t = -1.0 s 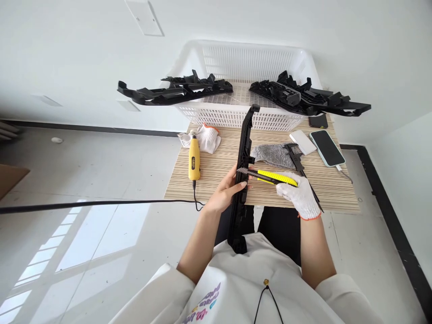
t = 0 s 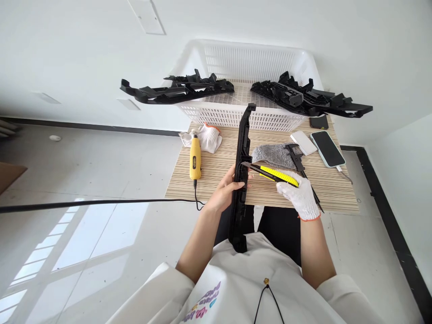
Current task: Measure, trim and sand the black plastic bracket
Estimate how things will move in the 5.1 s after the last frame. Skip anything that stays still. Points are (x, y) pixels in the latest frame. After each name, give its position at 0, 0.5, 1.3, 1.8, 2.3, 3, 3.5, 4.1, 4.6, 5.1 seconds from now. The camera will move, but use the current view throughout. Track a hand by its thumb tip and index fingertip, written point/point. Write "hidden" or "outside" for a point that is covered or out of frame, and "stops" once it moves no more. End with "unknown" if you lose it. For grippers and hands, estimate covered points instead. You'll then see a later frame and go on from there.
long black plastic bracket: (241, 176) (241, 175) (243, 178) (250, 179) (246, 179) (238, 179) stops
yellow utility knife: (273, 174) (268, 180) (278, 158) (282, 155) (278, 154) (269, 151) (270, 144) (268, 152) (269, 146) (271, 143)
left hand: (245, 183)/(246, 163) (243, 182)/(246, 163) (250, 155)/(253, 145) (264, 136)/(267, 134) (255, 122)/(264, 120) (245, 124)/(251, 120) (232, 118)/(249, 117) (240, 134)/(244, 115) (230, 117)/(245, 115) (239, 128)/(246, 115)
right hand: (275, 185)/(273, 173) (273, 188)/(271, 176) (284, 167)/(284, 164) (292, 155)/(296, 163) (289, 153)/(287, 153) (277, 148)/(275, 149) (278, 145)/(278, 148) stops

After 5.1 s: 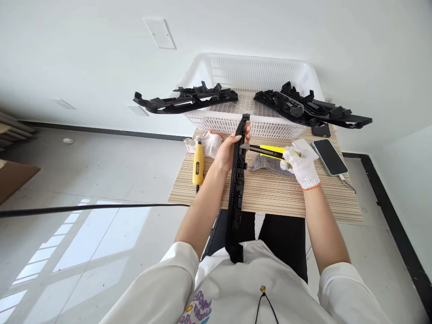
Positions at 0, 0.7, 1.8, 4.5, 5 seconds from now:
left hand: (241, 137)/(248, 124) (234, 127)/(246, 121) (241, 141)/(247, 122) stops

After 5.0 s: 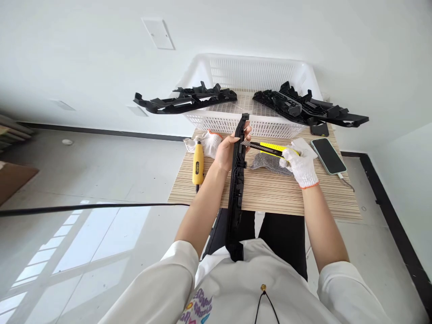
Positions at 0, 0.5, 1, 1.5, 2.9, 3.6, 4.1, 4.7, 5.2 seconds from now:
long black plastic bracket: (237, 184) (237, 184) (237, 184) (237, 184) (237, 184) (237, 185) (234, 188) (227, 183) (227, 183)
yellow utility knife: (273, 149) (273, 150) (270, 154) (268, 155) (272, 149) (283, 141) (282, 165) (280, 171) (282, 172)
left hand: (239, 139)/(246, 119) (239, 139)/(246, 121) (239, 139)/(247, 122) (239, 139)/(245, 120) (239, 138)/(247, 123) (241, 136)/(249, 124) (236, 150)/(244, 152) unknown
right hand: (279, 149)/(281, 154) (279, 151)/(281, 154) (277, 153)/(279, 155) (276, 153)/(279, 156) (279, 150)/(282, 154) (293, 144)/(295, 150) (292, 170)/(290, 167) (292, 177)/(294, 183) (291, 177)/(291, 180)

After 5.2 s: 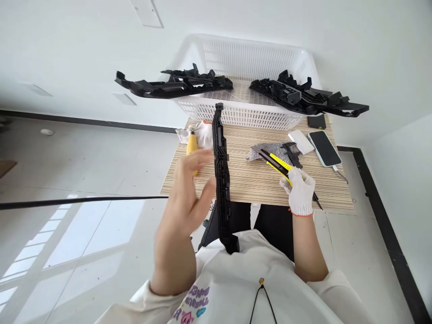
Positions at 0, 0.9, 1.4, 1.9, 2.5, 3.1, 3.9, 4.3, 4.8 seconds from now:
long black plastic bracket: (222, 176) (229, 176) (237, 176) (238, 176) (238, 174) (238, 175) (231, 172) (235, 174) (243, 175)
yellow utility knife: (278, 164) (265, 179) (262, 178) (267, 177) (264, 179) (262, 184) (270, 187) (268, 191) (265, 196)
right hand: (287, 169)/(287, 172) (277, 182)/(276, 181) (271, 181)/(269, 179) (274, 184)/(270, 178) (273, 186)/(269, 177) (272, 187)/(267, 178) (282, 189)/(278, 186) (281, 193)/(274, 187) (274, 200)/(269, 192)

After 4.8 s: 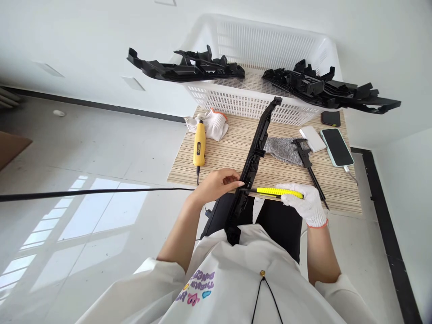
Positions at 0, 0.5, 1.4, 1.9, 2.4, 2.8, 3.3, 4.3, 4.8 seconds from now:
yellow utility knife: (272, 192) (275, 189) (275, 188) (277, 188) (274, 193) (277, 187) (340, 166) (326, 160) (326, 160)
left hand: (244, 182)/(239, 184) (244, 178)/(240, 184) (243, 179)/(238, 184) (242, 178)/(238, 184) (242, 178)/(238, 184) (242, 178)/(237, 185) (244, 179)/(237, 184) (249, 191)/(233, 190) (249, 191)/(235, 189)
right hand: (281, 196)/(276, 188) (279, 197)/(275, 187) (278, 198)/(274, 187) (279, 196)/(275, 187) (279, 197)/(274, 188) (279, 195)/(275, 186) (338, 180)/(337, 167) (331, 136)/(324, 133) (303, 136)/(317, 129)

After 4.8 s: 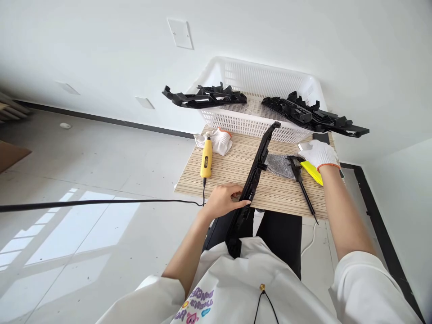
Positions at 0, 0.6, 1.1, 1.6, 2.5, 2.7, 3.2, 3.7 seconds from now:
long black plastic bracket: (252, 184) (251, 183) (250, 182) (250, 183) (247, 186) (248, 187) (246, 189) (245, 191)
white sanding block: (305, 148) (304, 150) (267, 151) (267, 150) (254, 156) (260, 143) (260, 149) (258, 150)
left hand: (251, 201)/(237, 200) (249, 200)/(237, 200) (248, 203)/(240, 196) (248, 203)/(244, 189) (259, 173)/(256, 170) (260, 175)/(257, 175) stops
right hand: (298, 152)/(309, 146) (299, 153)/(313, 150) (265, 163)/(264, 141) (266, 159)/(269, 137) (253, 159)/(250, 153) (260, 142)/(261, 141) (256, 147)/(261, 153) (255, 147)/(261, 153)

